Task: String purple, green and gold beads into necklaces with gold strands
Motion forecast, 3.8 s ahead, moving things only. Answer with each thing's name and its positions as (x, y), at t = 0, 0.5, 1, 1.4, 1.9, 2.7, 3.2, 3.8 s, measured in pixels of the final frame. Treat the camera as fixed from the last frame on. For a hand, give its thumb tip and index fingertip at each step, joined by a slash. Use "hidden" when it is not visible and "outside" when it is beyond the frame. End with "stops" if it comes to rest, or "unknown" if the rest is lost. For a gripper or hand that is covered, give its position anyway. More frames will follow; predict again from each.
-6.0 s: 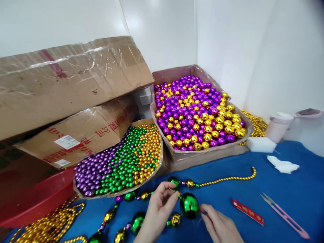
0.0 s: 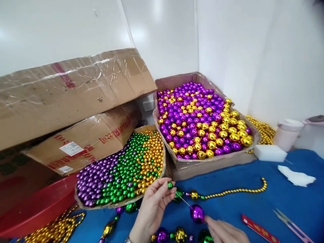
bead necklace with gold strand: (149, 202) (149, 202) (167, 197) (168, 195) (184, 189) (192, 188) (192, 187) (193, 196)
long beading needle: hidden (194, 196) (222, 217) (260, 210) (301, 202) outside stops
large green bead: (205, 238) (205, 238) (205, 238) (205, 238) (211, 236) (208, 223) (200, 222) (192, 221)
large purple bead: hidden (201, 204) (208, 209) (214, 212) (222, 217) (217, 210) (210, 212) (198, 208)
small green bead: (170, 185) (186, 189) (197, 195) (206, 199) (217, 204) hidden hidden (194, 201)
left hand: (168, 182)/(170, 180) (186, 190)/(186, 186) (218, 205)/(222, 208) (221, 207)/(224, 213) (213, 190)/(214, 198) (222, 186)/(224, 190) (221, 189)/(217, 196) (196, 183)/(198, 189)

